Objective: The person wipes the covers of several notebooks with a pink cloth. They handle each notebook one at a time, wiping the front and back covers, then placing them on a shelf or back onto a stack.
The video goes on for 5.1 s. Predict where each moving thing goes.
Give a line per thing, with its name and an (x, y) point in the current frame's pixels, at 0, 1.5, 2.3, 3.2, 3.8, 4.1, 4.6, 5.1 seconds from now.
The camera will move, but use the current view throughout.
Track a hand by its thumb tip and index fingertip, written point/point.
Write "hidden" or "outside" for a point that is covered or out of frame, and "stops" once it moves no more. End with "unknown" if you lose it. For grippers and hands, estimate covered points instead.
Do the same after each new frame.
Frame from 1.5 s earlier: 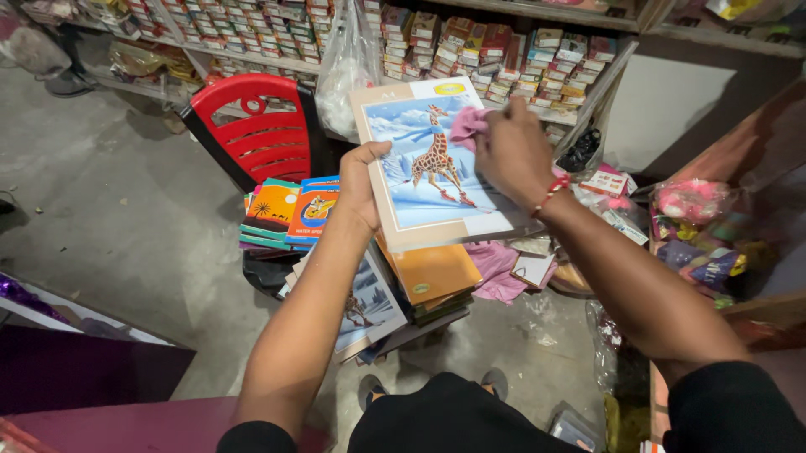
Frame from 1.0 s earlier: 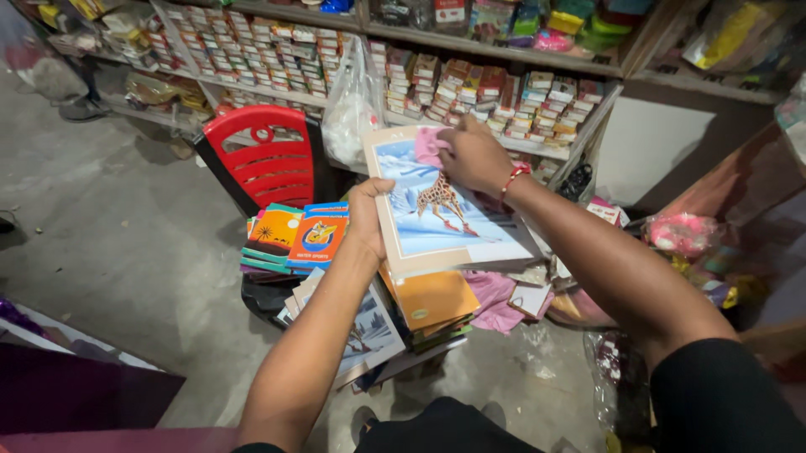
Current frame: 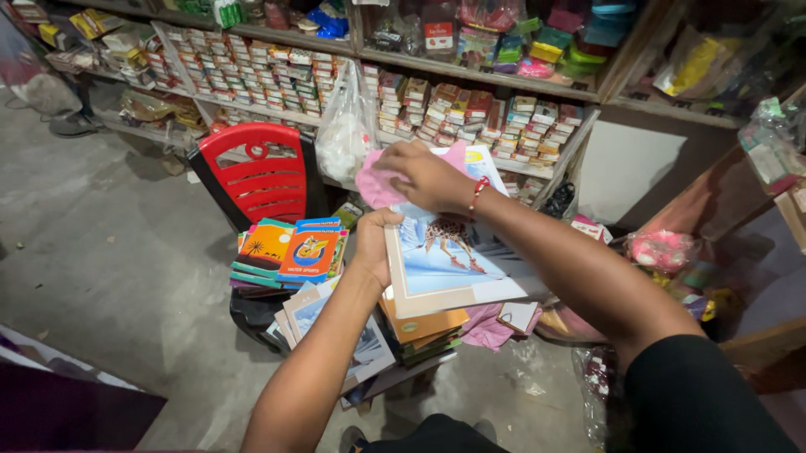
notebook with skiing giraffe cover: (451, 233) (434, 230) (434, 250) (432, 268) (436, 264) (435, 258) (437, 271) (433, 253)
pink cloth: (393, 179) (420, 198) (410, 205) (408, 225) (414, 215) (415, 237) (398, 212) (393, 286)
left hand: (397, 216)/(424, 207) (379, 217)/(404, 205) (363, 232)/(383, 221) (362, 245)/(379, 239) (369, 238)/(390, 229) (371, 244)/(384, 240) (368, 246)/(377, 233) (357, 218)/(395, 217)
right hand: (395, 186)/(378, 170) (400, 211)/(387, 192) (410, 215)/(395, 200) (391, 240)/(382, 227) (404, 226)/(405, 222) (396, 260)/(385, 237) (380, 228)/(372, 213) (387, 328)/(358, 304)

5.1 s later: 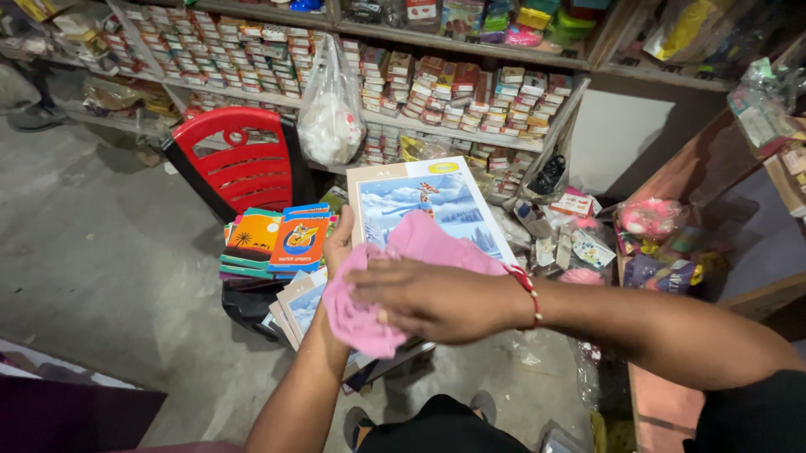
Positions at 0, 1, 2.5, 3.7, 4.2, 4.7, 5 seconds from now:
notebook with skiing giraffe cover: (428, 239) (433, 259) (426, 252) (445, 246) (425, 234) (403, 226) (422, 220)
pink cloth: (390, 279) (416, 178) (477, 70) (465, 94) (493, 198) (436, 216) (508, 292)
left hand: (347, 207)/(386, 204) (363, 229)/(389, 221) (354, 237)/(389, 216) (378, 230)/(415, 219) (363, 213)/(394, 192) (351, 213)/(380, 194) (357, 213)/(385, 188)
right hand: (387, 323)/(355, 300) (411, 193)/(389, 167) (476, 126)/(462, 103) (485, 130)/(467, 91) (480, 226)/(468, 213) (458, 268)/(434, 244) (480, 207)/(463, 221)

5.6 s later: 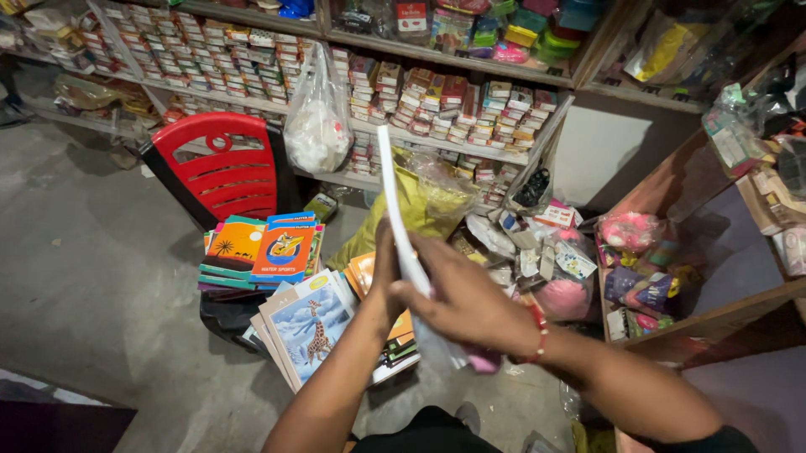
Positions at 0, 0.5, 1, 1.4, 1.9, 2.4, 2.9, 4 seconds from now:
notebook with skiing giraffe cover: (405, 245) (375, 254) (372, 258) (364, 258) (378, 275) (377, 275) (375, 269) (366, 246)
pink cloth: (481, 357) (440, 289) (384, 245) (421, 304) (434, 268) (372, 218) (418, 239) (360, 298)
left hand: (390, 217)/(415, 221) (378, 246)/(381, 220) (367, 255)/(369, 227) (360, 258)/(358, 228) (399, 261)/(398, 232) (392, 264)/(388, 234) (384, 250)/(376, 218) (392, 251)/(387, 219)
right hand: (400, 285)/(405, 228) (420, 206)/(421, 178) (378, 282)/(358, 257) (390, 271)/(379, 243) (402, 189)/(392, 176) (383, 256)/(356, 235) (426, 266)/(414, 248) (357, 374)/(333, 325)

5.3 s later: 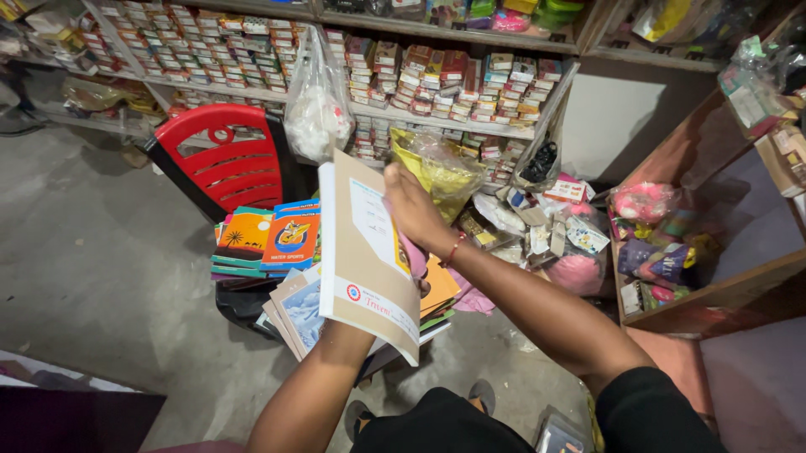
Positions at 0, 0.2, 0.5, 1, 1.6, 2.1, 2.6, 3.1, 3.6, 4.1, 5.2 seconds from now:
notebook with skiing giraffe cover: (369, 254) (362, 249) (357, 242) (377, 239) (424, 256) (417, 254) (408, 259) (407, 260) (396, 259) (404, 257) (401, 265)
pink cloth: (413, 255) (418, 255) (397, 204) (400, 186) (410, 163) (396, 187) (382, 201) (412, 158) (372, 205) (398, 161) (448, 178)
left hand: (401, 230)/(385, 194) (382, 220)/(364, 185) (376, 221)/(357, 187) (394, 221)/(405, 217) (408, 219)/(432, 240) (419, 227)/(429, 257) (415, 244)/(425, 257) (420, 253)/(427, 263) (411, 235)/(433, 245) (418, 240)/(432, 258) (397, 259)/(427, 264)
right hand: (390, 171)/(384, 172) (403, 193)/(397, 193) (386, 241)/(392, 212) (411, 159)/(395, 153) (433, 146)/(415, 138) (437, 214)/(405, 200) (427, 221)/(396, 229) (442, 186)/(419, 172) (409, 224)/(378, 219) (425, 194)/(405, 168) (465, 150)/(458, 121)

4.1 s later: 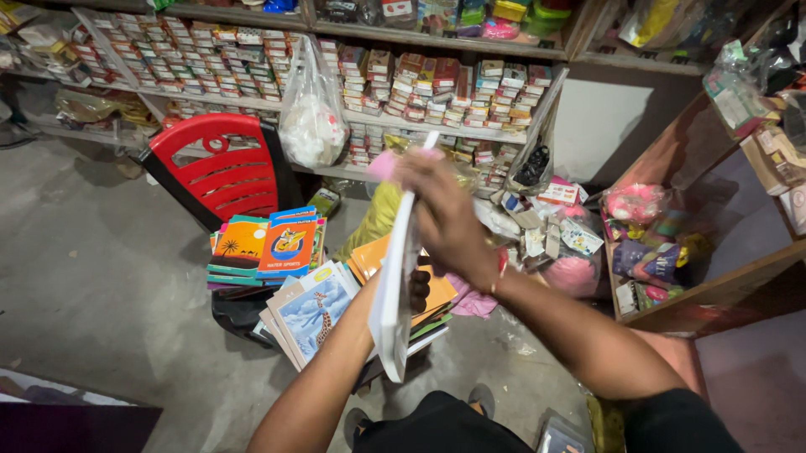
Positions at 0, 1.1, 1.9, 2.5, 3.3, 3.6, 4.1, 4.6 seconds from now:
notebook with skiing giraffe cover: (401, 262) (398, 270) (413, 248) (445, 228) (430, 201) (423, 210) (426, 218) (401, 193)
pink cloth: (393, 166) (443, 183) (447, 191) (453, 201) (436, 159) (470, 166) (458, 179) (468, 252)
left hand: (414, 245)/(428, 262) (394, 264)/(424, 268) (369, 212)/(383, 208) (440, 244)/(430, 234) (418, 231)/(404, 223) (409, 236)/(403, 222) (410, 244)/(401, 231) (373, 221)/(354, 206)
right hand: (420, 198)/(401, 173) (458, 155)/(452, 127) (455, 241)/(441, 226) (461, 240)/(456, 227) (481, 204)/(464, 155) (513, 161)/(507, 114) (497, 188)/(475, 153) (485, 224)/(478, 212)

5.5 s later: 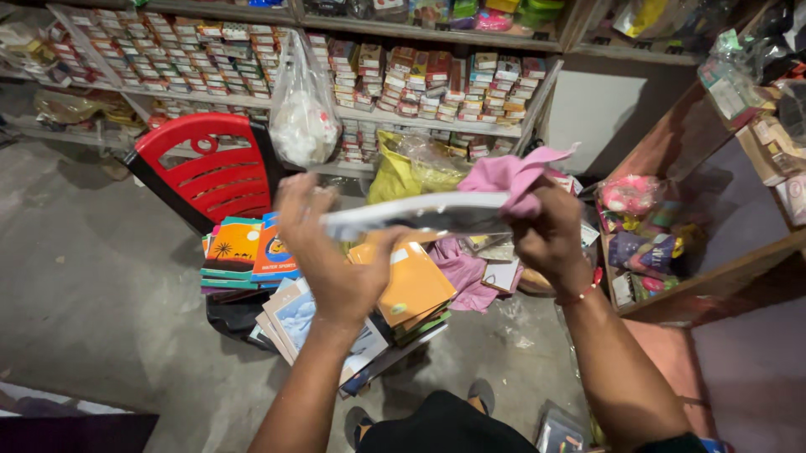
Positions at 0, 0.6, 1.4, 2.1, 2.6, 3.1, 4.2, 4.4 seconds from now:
notebook with skiing giraffe cover: (418, 216) (458, 234) (454, 217) (436, 212) (423, 211) (448, 216) (424, 233) (422, 224)
pink cloth: (514, 179) (486, 189) (522, 149) (509, 152) (465, 159) (539, 149) (477, 252) (489, 248)
left hand: (396, 224)/(326, 190) (432, 254)/(439, 227) (410, 233)/(407, 221) (405, 217)/(389, 210) (413, 222)/(399, 213) (412, 227)/(400, 216) (401, 220)/(393, 220) (385, 218)/(373, 210)
right hand: (516, 213)/(514, 209) (501, 214)/(496, 201) (535, 161)/(522, 183) (518, 139)/(513, 125) (477, 172)/(479, 143) (530, 163)/(527, 150) (493, 220)/(478, 242) (498, 221)/(484, 233)

